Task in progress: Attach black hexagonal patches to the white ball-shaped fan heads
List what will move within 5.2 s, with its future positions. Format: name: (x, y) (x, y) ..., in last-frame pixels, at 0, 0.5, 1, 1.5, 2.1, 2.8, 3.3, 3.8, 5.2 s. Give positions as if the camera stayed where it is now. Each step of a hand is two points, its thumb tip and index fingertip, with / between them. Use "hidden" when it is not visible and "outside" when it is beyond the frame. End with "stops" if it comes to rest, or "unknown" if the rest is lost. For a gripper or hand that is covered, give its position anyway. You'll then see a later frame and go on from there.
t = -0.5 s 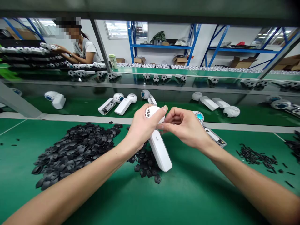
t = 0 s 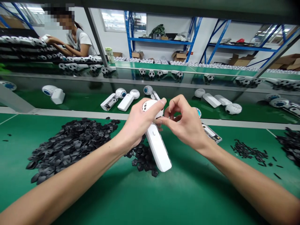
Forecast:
white ball-head handheld fan: (157, 139) (127, 101) (132, 108) (129, 108) (137, 108) (140, 114) (140, 115) hidden (132, 101)
black polygonal patch: hidden hidden hidden hidden (147, 107) hidden hidden hidden (137, 101)
left hand: (168, 100)/(159, 109) (139, 78)/(129, 80) (143, 93)/(137, 90) (141, 94)/(136, 95) (134, 91)/(143, 102) (146, 106)/(150, 113) (149, 103)/(153, 115) unknown
right hand: (152, 118)/(171, 114) (151, 122)/(151, 125) (146, 133)/(145, 133) (145, 122)/(144, 124) (144, 104)/(152, 110) (141, 122)/(155, 119) (140, 120)/(161, 115) (145, 132)/(146, 131) (151, 110)/(151, 112)

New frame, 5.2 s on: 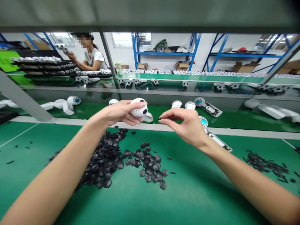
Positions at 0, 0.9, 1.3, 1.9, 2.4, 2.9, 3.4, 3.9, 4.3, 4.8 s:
white ball-head handheld fan: (141, 111) (158, 95) (155, 93) (157, 92) (158, 95) (148, 92) (136, 88) (142, 88) (140, 87) (161, 95)
black polygonal patch: (159, 120) (163, 113) (161, 114) hidden hidden (149, 113) (142, 103) (144, 106) (142, 110) (156, 126)
black polygonal patch: hidden hidden hidden hidden hidden hidden hidden (153, 129) (156, 122) (160, 117)
left hand: (147, 103)/(142, 110) (159, 103)/(163, 107) (171, 113)/(162, 109) (167, 112)/(160, 110) (167, 110)/(160, 107) (156, 98)/(149, 98) (136, 85)/(138, 88) (138, 90)/(137, 81) (144, 90)/(143, 96) (155, 105)/(150, 99)
right hand: (159, 120)/(159, 122) (160, 115)/(168, 112) (160, 121)/(168, 114) (168, 111)/(170, 109) (165, 107)/(160, 105) (162, 120)/(161, 122) (149, 145)/(147, 143) (153, 133)/(152, 132) (154, 120)/(155, 122) (158, 112)/(163, 116)

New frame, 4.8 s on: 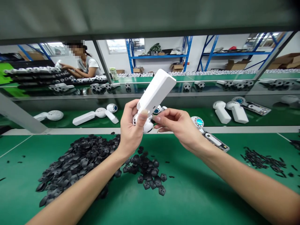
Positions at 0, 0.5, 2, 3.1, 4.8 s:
white ball-head handheld fan: (153, 100) (155, 101) (173, 113) hidden (190, 119)
white ball-head handheld fan: (210, 136) (210, 136) (210, 136) (187, 127) hidden
left hand: (146, 110)/(143, 104) (148, 116)/(143, 105) (166, 126)/(158, 109) (186, 126)/(179, 108) unknown
right hand: (150, 117)/(157, 121) (152, 114)/(157, 121) (149, 136)/(151, 132) (181, 124)/(176, 110) (154, 155)/(155, 163)

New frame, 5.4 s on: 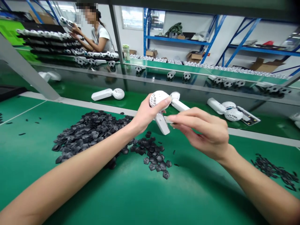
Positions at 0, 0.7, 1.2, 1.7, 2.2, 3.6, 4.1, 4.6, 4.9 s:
white ball-head handheld fan: (160, 112) (166, 117) (166, 117) (169, 118) (162, 118) (161, 122) (174, 139) (172, 140) (174, 142)
black polygonal patch: (170, 123) (181, 106) (182, 117) (175, 111) hidden hidden hidden hidden hidden
black polygonal patch: hidden hidden hidden hidden hidden (169, 129) (168, 121) (171, 123) (172, 122)
left hand: (172, 99)/(164, 99) (174, 101)/(166, 97) (174, 103)/(166, 97) (173, 101)/(169, 98) (175, 104)/(164, 97) (162, 98)/(159, 99) (174, 107)/(170, 111) (178, 110)/(174, 113) (182, 104)/(176, 110)
right hand: (177, 121)/(168, 125) (181, 107)/(183, 107) (185, 114)/(185, 121) (172, 111)/(173, 115) (178, 108)/(175, 112) (171, 129)/(171, 133) (168, 121)/(169, 124) (164, 130)/(179, 122) (165, 122)/(183, 119)

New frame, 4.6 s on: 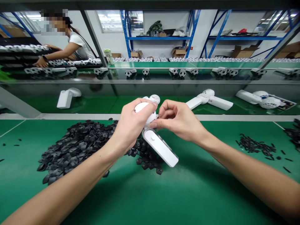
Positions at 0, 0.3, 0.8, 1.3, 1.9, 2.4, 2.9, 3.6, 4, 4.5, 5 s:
white ball-head handheld fan: (156, 137) (158, 139) (161, 145) (121, 103) (127, 106) (131, 109) (133, 115) (132, 126) (133, 128) (131, 121) (130, 109)
black polygonal patch: hidden hidden hidden hidden hidden (147, 111) (141, 114) hidden hidden (144, 121) (139, 110)
left hand: (158, 109)/(155, 112) (159, 102)/(156, 108) (163, 101)/(158, 113) (130, 85)/(127, 88) (134, 89)/(135, 95) (131, 90)/(136, 104) (130, 106)/(144, 108) (141, 118)/(150, 122) (142, 118)/(155, 123) (141, 108)/(147, 120) unknown
right hand: (145, 130)/(162, 120) (144, 122)/(164, 115) (145, 122)/(158, 119) (146, 134)/(145, 134) (142, 131)/(143, 137) (143, 110)/(151, 111) (132, 117)/(148, 119) (134, 146)/(155, 121) (138, 147)/(155, 123) (128, 130)/(156, 123) (141, 127)/(143, 130)

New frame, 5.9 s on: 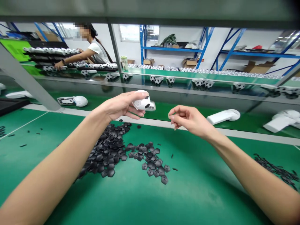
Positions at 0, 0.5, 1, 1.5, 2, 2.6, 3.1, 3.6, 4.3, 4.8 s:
white ball-head handheld fan: (144, 103) (151, 101) (153, 96) (164, 95) (161, 96) (156, 93) (153, 93) (156, 93) (168, 97) (178, 102)
black polygonal patch: hidden (167, 122) (168, 118) (169, 116) (166, 118) hidden hidden (151, 109) (161, 126) hidden
black polygonal patch: hidden hidden hidden hidden hidden hidden hidden (162, 145) (168, 117) (170, 122)
left hand: (149, 94)/(147, 99) (156, 106)/(153, 95) (153, 97)/(155, 99) (163, 107)/(168, 109) (172, 117)/(165, 111) (166, 109)/(159, 105) (164, 107)/(159, 98) (153, 94)/(150, 85) (167, 103)/(158, 98) (170, 115)/(163, 102)
right hand: (166, 119)/(169, 118) (164, 128)/(162, 121) (166, 117)/(166, 118) (163, 122)/(171, 120) (164, 123)/(167, 122) (163, 140)/(160, 143) (157, 149)/(158, 149) (170, 148)/(163, 158) (167, 118)/(174, 119) (164, 121)/(172, 127)

